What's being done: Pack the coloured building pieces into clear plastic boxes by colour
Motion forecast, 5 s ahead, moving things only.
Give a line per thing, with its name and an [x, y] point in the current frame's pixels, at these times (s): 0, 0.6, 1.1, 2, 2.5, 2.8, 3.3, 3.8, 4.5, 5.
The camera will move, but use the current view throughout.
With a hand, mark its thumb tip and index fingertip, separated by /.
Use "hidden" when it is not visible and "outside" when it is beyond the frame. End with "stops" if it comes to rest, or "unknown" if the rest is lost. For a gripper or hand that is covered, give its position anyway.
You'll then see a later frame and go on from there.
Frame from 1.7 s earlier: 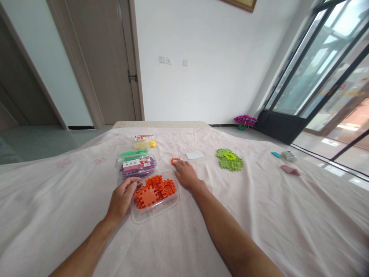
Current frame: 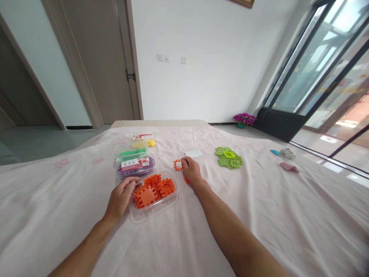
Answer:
orange hollow square piece: [179, 165] [182, 155] [153, 172] [147, 184] hidden hidden hidden hidden hidden hidden
orange solid square piece: [187, 180] [187, 180] [187, 180] [187, 180] [189, 178] [188, 178] [167, 167] [159, 187] [168, 184] [167, 184]
left hand: [136, 181]/[139, 180] [136, 181]/[140, 180] [136, 180]/[140, 180] [144, 183]/[143, 177] [146, 189]/[150, 185] [147, 190]/[150, 183] [146, 186]/[149, 183] stops
right hand: [184, 161]/[180, 161] [183, 154]/[183, 153] [159, 172]/[156, 163] [154, 185]/[148, 186] [191, 184]/[186, 170] [194, 186]/[190, 173] [172, 165]/[170, 166] [159, 198]/[155, 188] [169, 179]/[164, 173] [170, 189]/[164, 181]

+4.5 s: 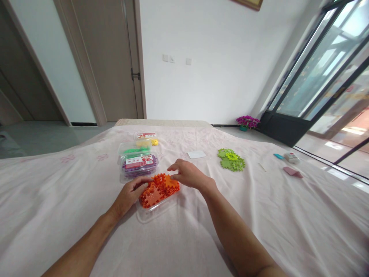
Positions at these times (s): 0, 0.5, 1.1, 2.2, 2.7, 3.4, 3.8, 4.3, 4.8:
right hand: [173, 178]/[168, 172] [173, 188]/[167, 179] [180, 169]/[178, 167] [182, 173]/[179, 173] [182, 173]/[179, 173] [181, 173]/[178, 173] [180, 170]/[177, 167] [186, 166]/[185, 159] [189, 165]/[189, 163]

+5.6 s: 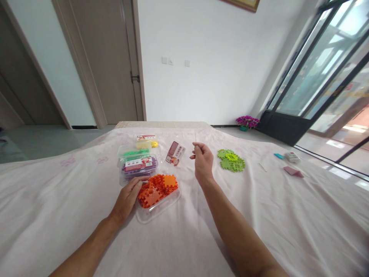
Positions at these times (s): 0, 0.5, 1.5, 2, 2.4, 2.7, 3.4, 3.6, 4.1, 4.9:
clear box of orange pieces: [158, 196] [159, 196] [159, 196] [159, 196] [159, 196] [158, 196] [159, 195] [159, 194] [159, 194] [182, 170]
clear lid with label: [177, 154] [175, 150] [156, 174] [160, 192] [160, 191] [159, 190] [159, 189] [159, 189] [160, 188] [183, 165]
left hand: [142, 182]/[149, 177] [138, 181]/[142, 173] [137, 180]/[132, 167] [138, 181]/[136, 171] [141, 179]/[142, 172] [141, 178]/[143, 174] [146, 194]/[148, 187] [146, 194]/[148, 185] [146, 201]/[145, 182] [149, 189]/[149, 183]
right hand: [196, 147]/[193, 144] [198, 146]/[196, 144] [180, 167]/[179, 163] [185, 183]/[179, 176] [174, 166]/[171, 169] [173, 169]/[170, 176] [170, 170]/[169, 174] [170, 171]/[168, 173] [170, 170]/[168, 173] [195, 156]/[195, 156]

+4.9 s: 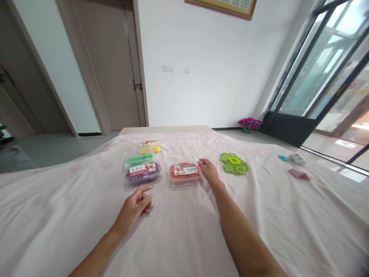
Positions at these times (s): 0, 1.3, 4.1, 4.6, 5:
clear box of orange pieces: [184, 175] [187, 153] stops
clear lid with label: [185, 170] [188, 150] stops
clear box of purple pieces: [144, 173] [149, 172] [165, 163] stops
left hand: [152, 195]/[153, 188] [144, 189]/[140, 172] unknown
right hand: [197, 161]/[196, 161] [192, 165]/[188, 153] [191, 170]/[189, 168] stops

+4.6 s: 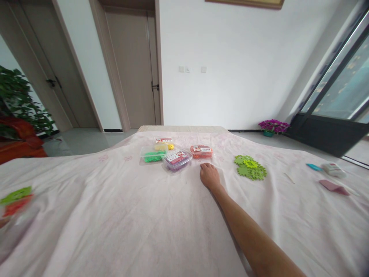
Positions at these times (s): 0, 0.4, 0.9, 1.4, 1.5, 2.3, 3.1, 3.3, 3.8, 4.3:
clear plastic box: hidden [134, 202] [165, 195] [171, 202] [172, 204] [165, 196] stops
clear lid with label: hidden [138, 195] [174, 185] [185, 186] [191, 182] [260, 155] [233, 167] [237, 169] [235, 181] [237, 169]
pile of lime green pieces: [250, 167] [250, 167] [250, 167] [250, 167] [250, 167] [250, 167] [238, 185] [235, 190] [229, 196] [212, 195]
right hand: [202, 169]/[201, 167] [203, 169]/[201, 167] [202, 167]/[198, 168] [184, 180]/[186, 180] [189, 186]/[187, 181] [271, 161]/[269, 157] [242, 176]/[233, 173] [245, 176]/[236, 171] [242, 197]/[235, 189] [246, 172]/[244, 166]

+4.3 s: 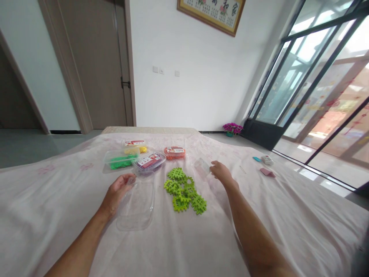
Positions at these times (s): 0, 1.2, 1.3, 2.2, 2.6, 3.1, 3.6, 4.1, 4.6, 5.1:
clear plastic box: [137, 203] [144, 206] [144, 206] [148, 205] stops
clear lid with label: [204, 166] [195, 167] stops
lime green square pieces: hidden [174, 174] [175, 174] [147, 197] stops
small bunch of lime green pieces: hidden hidden hidden hidden [178, 174] [178, 172] [177, 176] [176, 172] [151, 187] [147, 195]
left hand: [135, 183]/[134, 176] [133, 182]/[133, 178] [131, 182]/[132, 178] [136, 184]/[141, 180] [136, 185]/[142, 183] stops
right hand: [212, 168]/[211, 163] [178, 176]/[175, 168] [178, 174]/[176, 169] [174, 172]/[171, 169] [188, 175]/[187, 171] [180, 175]/[183, 171] [182, 177]/[182, 174] [178, 170]/[178, 168] [155, 185]/[153, 179] [176, 175]/[174, 171]

